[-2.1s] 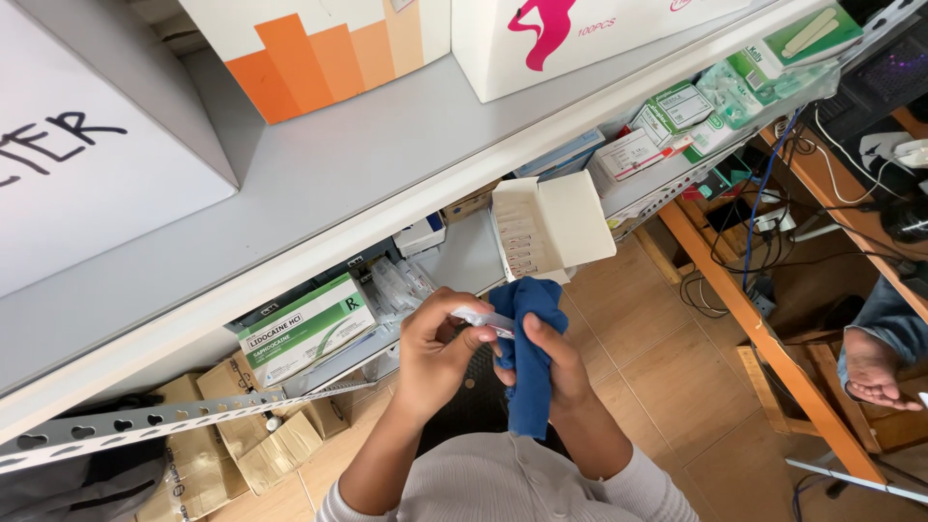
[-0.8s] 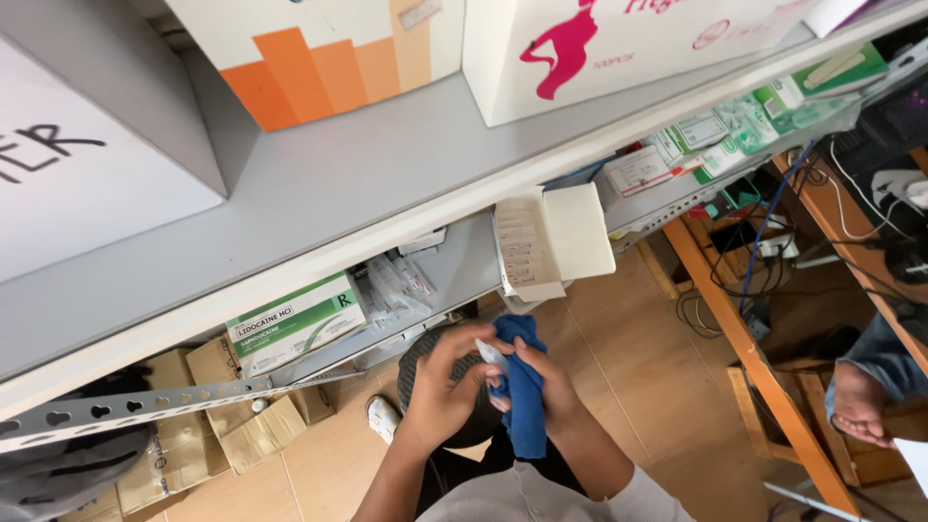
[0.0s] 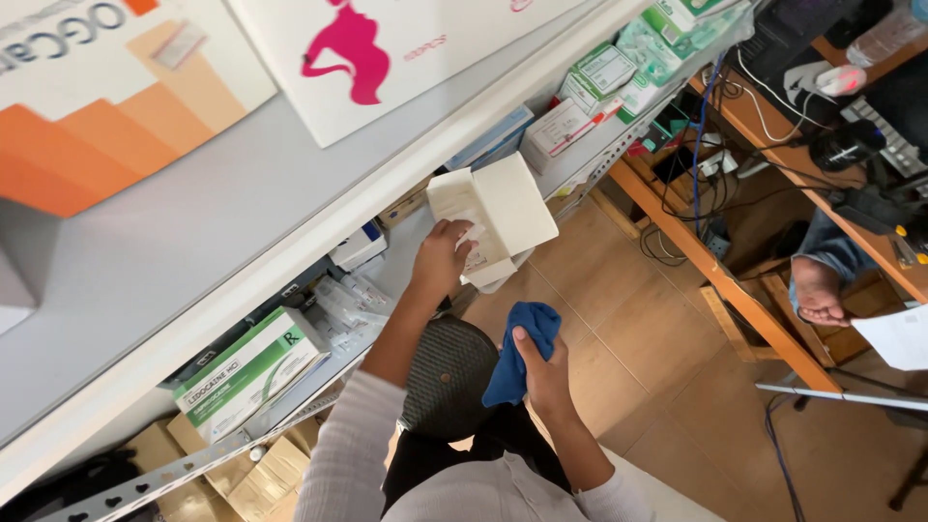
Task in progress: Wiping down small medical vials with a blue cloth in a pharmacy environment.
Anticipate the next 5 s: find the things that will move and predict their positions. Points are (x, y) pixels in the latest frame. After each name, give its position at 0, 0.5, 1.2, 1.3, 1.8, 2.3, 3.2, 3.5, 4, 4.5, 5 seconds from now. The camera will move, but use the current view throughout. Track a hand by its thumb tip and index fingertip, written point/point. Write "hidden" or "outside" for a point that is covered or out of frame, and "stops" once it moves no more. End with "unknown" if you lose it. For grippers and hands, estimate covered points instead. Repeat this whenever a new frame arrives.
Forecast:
blue cloth: (522, 348) (551, 344) (490, 340) (485, 341) (481, 344) (504, 303) (552, 307) (520, 336) (489, 349) (486, 340) (458, 347)
small clear plastic vial: hidden hidden hidden hidden hidden (454, 319) (460, 365) (448, 371) (456, 363) (440, 350) (428, 340)
left hand: (472, 242)/(471, 225) (481, 258)/(477, 244) (409, 318)/(402, 300) (403, 317)/(402, 303) (418, 299)/(419, 287) (428, 333)/(431, 318) (450, 385)/(450, 364) (447, 384)/(442, 363) (432, 374)/(444, 392) (436, 369)/(423, 349) (424, 359)/(424, 336)
right hand: (517, 329)/(513, 328) (545, 326)/(546, 319) (477, 332)/(480, 316) (471, 335)/(476, 316) (467, 338)/(473, 319) (490, 313)/(499, 289) (541, 304)/(546, 269) (484, 355)/(494, 327) (468, 392)/(454, 333) (452, 364)/(460, 326) (439, 375)/(448, 316)

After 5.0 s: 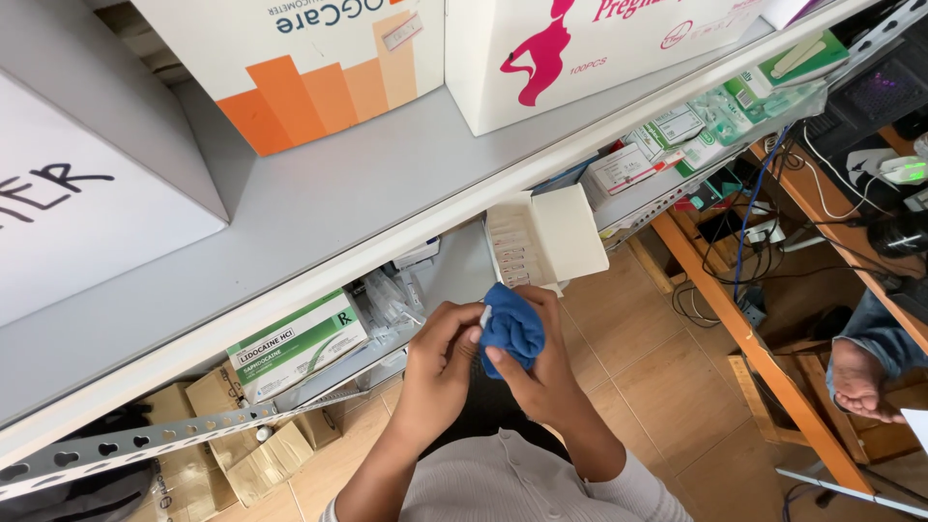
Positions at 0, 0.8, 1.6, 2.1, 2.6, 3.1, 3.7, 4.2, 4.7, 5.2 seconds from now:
blue cloth: (512, 328) (507, 330) (517, 319) (502, 324) (572, 315) (593, 325) (578, 308) (510, 317) (509, 295) (526, 292)
small clear plastic vial: (486, 316) (456, 312) (495, 330) (499, 313) (502, 298) hidden hidden hidden hidden hidden
small clear plastic vial: hidden hidden hidden hidden hidden hidden hidden hidden (471, 295) (471, 318)
left hand: (480, 333)/(485, 311) (453, 314)/(469, 302) (482, 342)/(495, 325) (490, 349)/(493, 284) (509, 311)/(515, 287) (535, 270)/(540, 256) (484, 245)/(479, 236) (425, 299)/(423, 278) (453, 306)/(454, 295) (460, 335)/(459, 323)
right hand: (491, 350)/(506, 299) (485, 350)/(497, 300) (500, 311)/(504, 298) (487, 332)/(498, 307) (562, 322)/(582, 310) (575, 325)/(593, 318) (559, 310)/(576, 300) (493, 327)/(508, 310) (501, 296)/(506, 278) (511, 295)/(520, 274)

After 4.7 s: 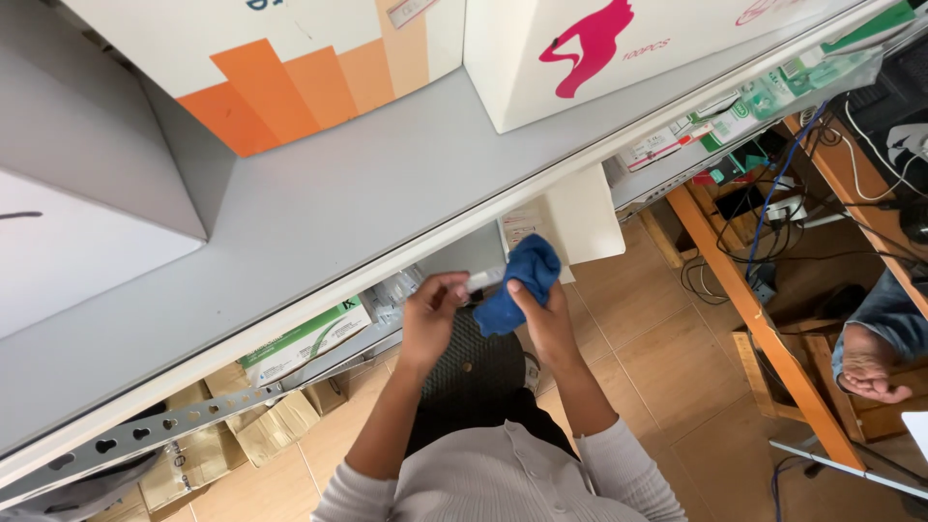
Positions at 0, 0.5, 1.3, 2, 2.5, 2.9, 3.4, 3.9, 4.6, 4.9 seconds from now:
blue cloth: (522, 283) (544, 283) (537, 333) (530, 333) (525, 374) (532, 356) (549, 312) (564, 324) (558, 347) (566, 342)
small clear plastic vial: (481, 280) (484, 309) (512, 330) (488, 320) (498, 353) (495, 317) (507, 326) (532, 327) (529, 275) (524, 188)
left hand: (463, 291)/(464, 279) (472, 327)/(471, 314) (503, 352)/(495, 338) (495, 327)/(488, 314) (491, 315)/(503, 314) (469, 299)/(473, 292) (512, 342)/(499, 341) (511, 348)/(505, 340) (510, 249)/(515, 245) (532, 189)/(528, 183)
right hand: (514, 283)/(520, 263) (528, 286)/(538, 263) (545, 320)/(522, 295) (495, 336)/(511, 311) (508, 342)/(485, 322) (529, 331)/(517, 326) (515, 324)/(548, 280) (559, 309)/(557, 289) (564, 336)/(548, 321) (555, 338)/(555, 327)

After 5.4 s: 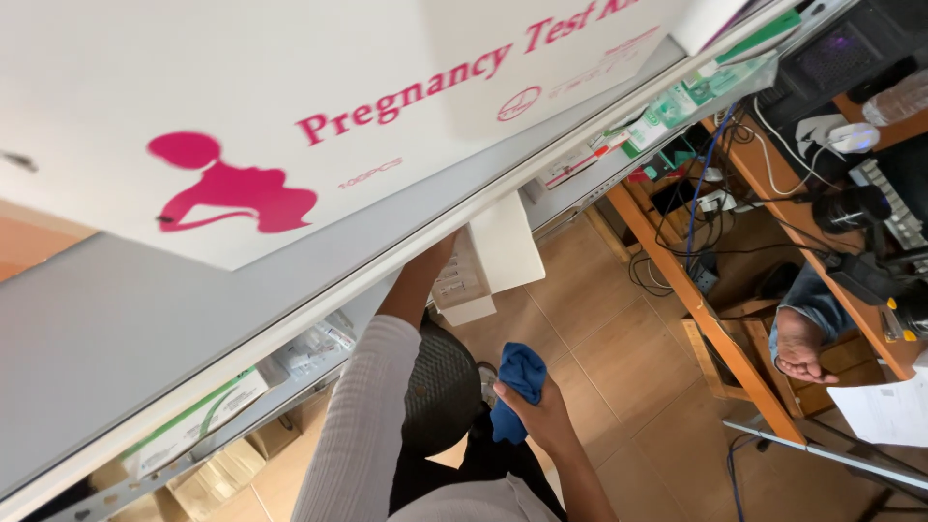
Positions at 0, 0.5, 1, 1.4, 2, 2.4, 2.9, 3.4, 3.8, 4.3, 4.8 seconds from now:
blue cloth: (518, 387) (456, 392) (419, 414) (428, 404) (438, 384) (444, 396) (452, 400) (455, 407) (454, 414) (444, 422) (420, 435)
small clear plastic vial: hidden hidden hidden hidden (412, 391) (399, 420) (392, 433) (405, 439) (412, 435) (406, 415) (386, 412)
left hand: (465, 226)/(462, 220) (368, 348)/(360, 327) (361, 347)/(365, 332) (380, 349)/(365, 335) (410, 412)/(386, 384) (413, 428)/(407, 412) (397, 452)/(394, 431) (413, 452)/(414, 422) (402, 437)/(420, 421) (418, 433)/(400, 419) (399, 421)/(396, 402)
right hand: (499, 386)/(506, 376) (443, 395)/(456, 358) (406, 419)/(416, 376) (415, 400)/(425, 360) (426, 396)/(440, 347) (423, 399)/(434, 365) (427, 406)/(440, 370) (430, 427)/(442, 379) (458, 403)/(456, 368) (425, 416)/(432, 386) (393, 441)/(409, 414)

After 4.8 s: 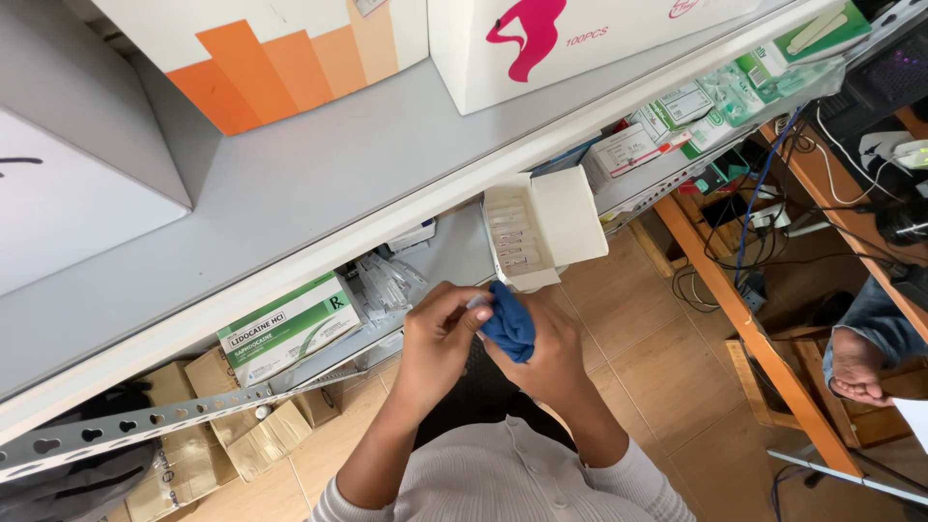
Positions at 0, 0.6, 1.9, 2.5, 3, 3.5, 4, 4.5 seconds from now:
blue cloth: (509, 322) (516, 353) (532, 334) (575, 319) (567, 309) (521, 322) (528, 323) (535, 323)
small clear plastic vial: (478, 302) (495, 323) (497, 276) hidden hidden hidden hidden hidden
small clear plastic vial: hidden hidden hidden hidden hidden hidden (466, 248) (494, 302)
left hand: (490, 309)/(487, 295) (484, 306)/(490, 300) (488, 253)/(498, 254) (522, 163)/(522, 158) (475, 216)/(472, 206) (428, 256)/(425, 255) (466, 258)/(458, 248) (513, 307)/(513, 302)
right hand: (483, 329)/(501, 301) (514, 330)/(495, 310) (535, 303)/(525, 300) (574, 297)/(573, 299) (570, 286)/(577, 269) (509, 314)/(517, 282) (515, 314)/(529, 282) (525, 314)/(536, 293)

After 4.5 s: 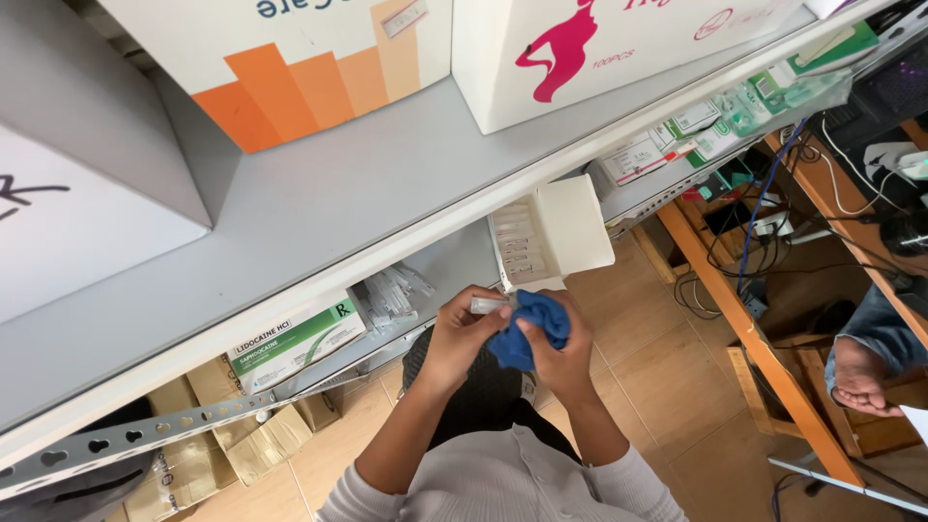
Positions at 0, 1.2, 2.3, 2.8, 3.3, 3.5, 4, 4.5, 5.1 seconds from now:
blue cloth: (529, 328) (527, 340) (564, 415) (585, 403) (577, 417) (568, 446) (519, 401) (520, 453) (559, 482)
small clear plastic vial: (489, 306) (468, 334) (558, 378) (560, 394) (550, 403) (539, 415) (505, 364) (508, 376) (542, 397)
left hand: (507, 311)/(507, 306) (469, 347)/(461, 326) (543, 402)/(534, 416) (553, 396)/(549, 388) (560, 402)/(560, 388) (534, 391)/(544, 395) (504, 353)/(507, 343) (500, 352)/(520, 358) (531, 367)/(554, 380)
right hand: (520, 318)/(531, 297) (561, 326)/(547, 289) (566, 397)/(553, 366) (551, 410)/(565, 370) (549, 409)/(566, 378) (560, 413)/(531, 391) (489, 407)/(523, 348) (517, 410)/(497, 391) (566, 420)/(527, 416)

